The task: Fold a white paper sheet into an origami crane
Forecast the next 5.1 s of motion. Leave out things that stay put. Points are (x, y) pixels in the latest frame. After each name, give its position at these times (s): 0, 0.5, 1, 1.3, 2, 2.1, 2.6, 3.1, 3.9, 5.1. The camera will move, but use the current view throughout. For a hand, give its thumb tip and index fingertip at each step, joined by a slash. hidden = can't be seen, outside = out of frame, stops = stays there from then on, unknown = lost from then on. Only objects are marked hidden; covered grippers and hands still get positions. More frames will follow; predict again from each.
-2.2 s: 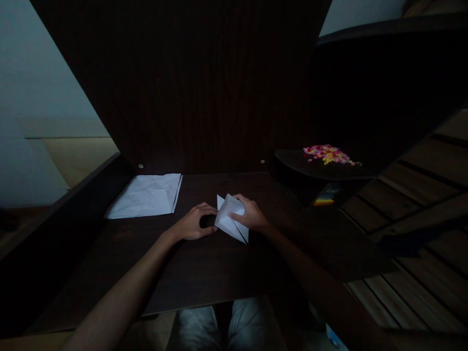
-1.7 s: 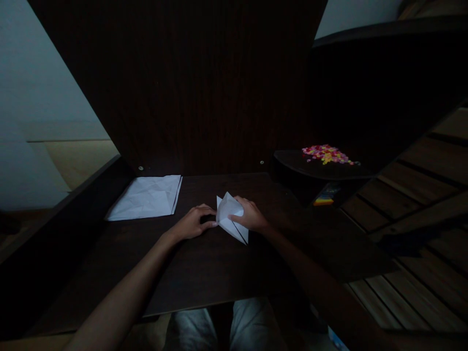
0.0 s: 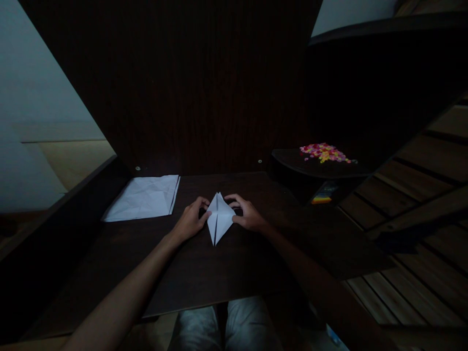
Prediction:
folded white origami paper: (219, 217) (220, 215) (220, 216) (219, 217) (220, 220) (221, 221) (223, 224) (226, 225) (224, 222) (222, 212)
left hand: (210, 212)/(210, 205) (214, 216)/(217, 214) (218, 224)/(219, 214) (218, 224)/(219, 214) (222, 230)/(220, 217) (221, 231)/(220, 218) (224, 235)/(222, 222) (227, 235)/(228, 223) (223, 230)/(225, 221) (208, 221)/(226, 215)
right hand: (232, 218)/(224, 199) (232, 216)/(224, 200) (227, 218)/(224, 201) (227, 218)/(224, 202) (225, 217)/(227, 213) (224, 217)/(229, 216) (224, 213)/(226, 211) (230, 203)/(226, 201) (227, 208)/(227, 204) (226, 213)/(221, 204)

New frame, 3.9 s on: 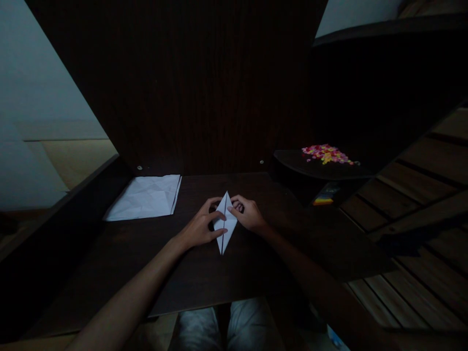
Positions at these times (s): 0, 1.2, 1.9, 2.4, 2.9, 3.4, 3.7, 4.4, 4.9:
folded white origami paper: (225, 222) (223, 212) (225, 212) (224, 212) (221, 210) (219, 211) (220, 208) (224, 212) (226, 213)
left hand: (225, 231)/(227, 222) (209, 222)/(227, 215) (221, 223)/(227, 218) (220, 223)/(227, 216) (221, 218)/(222, 209) (223, 217)/(223, 204) (221, 217)/(218, 202) (220, 221)/(222, 202) (226, 221)/(225, 200)
right hand: (229, 208)/(229, 205) (228, 214)/(222, 204) (228, 205)/(227, 207) (230, 207)/(226, 207) (228, 212)/(221, 204) (223, 215)/(218, 204) (224, 215)/(220, 202) (229, 207)/(227, 203) (230, 208)/(230, 197)

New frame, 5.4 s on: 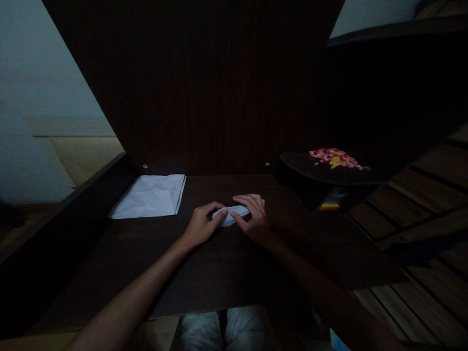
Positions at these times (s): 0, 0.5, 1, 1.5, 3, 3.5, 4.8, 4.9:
folded white origami paper: (230, 214) (221, 205) (229, 217) (228, 215) (230, 211) (229, 211) (224, 221) (223, 222)
left hand: (226, 212)/(228, 211) (214, 199)/(212, 200) (228, 213)/(227, 215) (227, 213)/(227, 212) (223, 208)/(219, 202) (221, 208)/(217, 202) (220, 218)/(222, 201) (220, 218)/(223, 202)
right hand: (234, 213)/(232, 199) (232, 210)/(236, 197) (233, 210)/(235, 203) (232, 213)/(234, 201) (235, 209)/(238, 196) (235, 207)/(238, 199) (229, 224)/(225, 220) (229, 224)/(224, 220)

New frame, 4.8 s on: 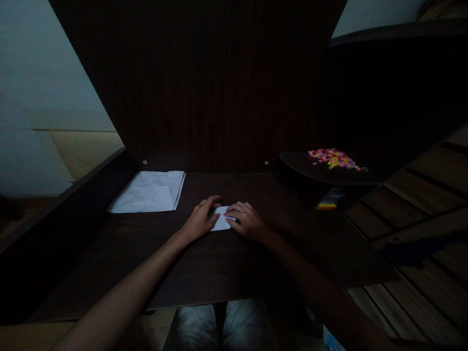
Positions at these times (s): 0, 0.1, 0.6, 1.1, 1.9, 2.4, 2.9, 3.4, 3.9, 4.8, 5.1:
left hand: (218, 215)/(221, 198) (218, 215)/(222, 200) (220, 215)/(219, 211) (215, 214)/(219, 209) (219, 219)/(228, 216) (223, 226)/(228, 217) (222, 232)/(227, 213) (222, 221)/(224, 210) (222, 217)/(219, 216) (227, 222)/(227, 221) (228, 223)/(229, 218)
right hand: (227, 221)/(223, 217) (227, 221)/(222, 217) (227, 220)/(222, 218) (228, 220)/(222, 219) (231, 218)/(222, 216) (231, 220)/(222, 213) (230, 222)/(223, 217) (226, 225)/(221, 215) (232, 214)/(233, 209) (232, 214)/(228, 210) (233, 217)/(226, 218)

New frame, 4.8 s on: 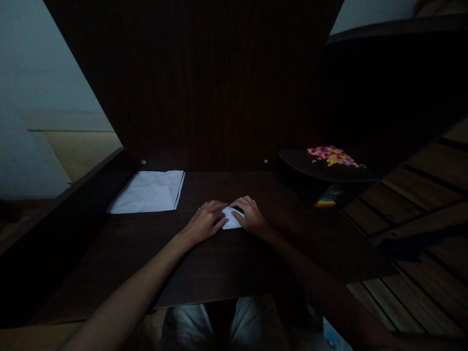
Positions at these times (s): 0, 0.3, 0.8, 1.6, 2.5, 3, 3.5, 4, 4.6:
folded white origami paper: (230, 217) (229, 218) (229, 217) (229, 215) (227, 214) (222, 212) stops
left hand: (227, 220)/(227, 220) (228, 221)/(229, 216) (225, 220)/(228, 204) (224, 219)/(225, 212) (222, 219)/(223, 208) (218, 215)/(222, 209) (219, 210)/(221, 209) (218, 212)/(218, 207) (218, 211)/(220, 205)
right hand: (233, 212)/(228, 209) (233, 215)/(226, 216) (235, 222)/(227, 207) (238, 207)/(233, 206) (230, 215)/(225, 209) (229, 217)/(224, 213) (229, 217)/(224, 216) stops

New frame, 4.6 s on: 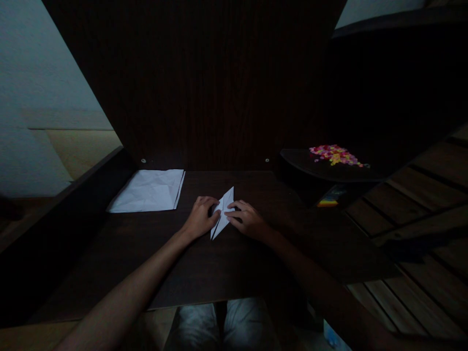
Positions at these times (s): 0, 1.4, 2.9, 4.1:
left hand: (219, 210)/(221, 205) (218, 216)/(224, 213) (222, 218)/(225, 216) (225, 215)/(222, 207)
right hand: (229, 218)/(224, 217) (232, 215)/(226, 214) (230, 214)/(225, 210) (228, 210)/(225, 205)

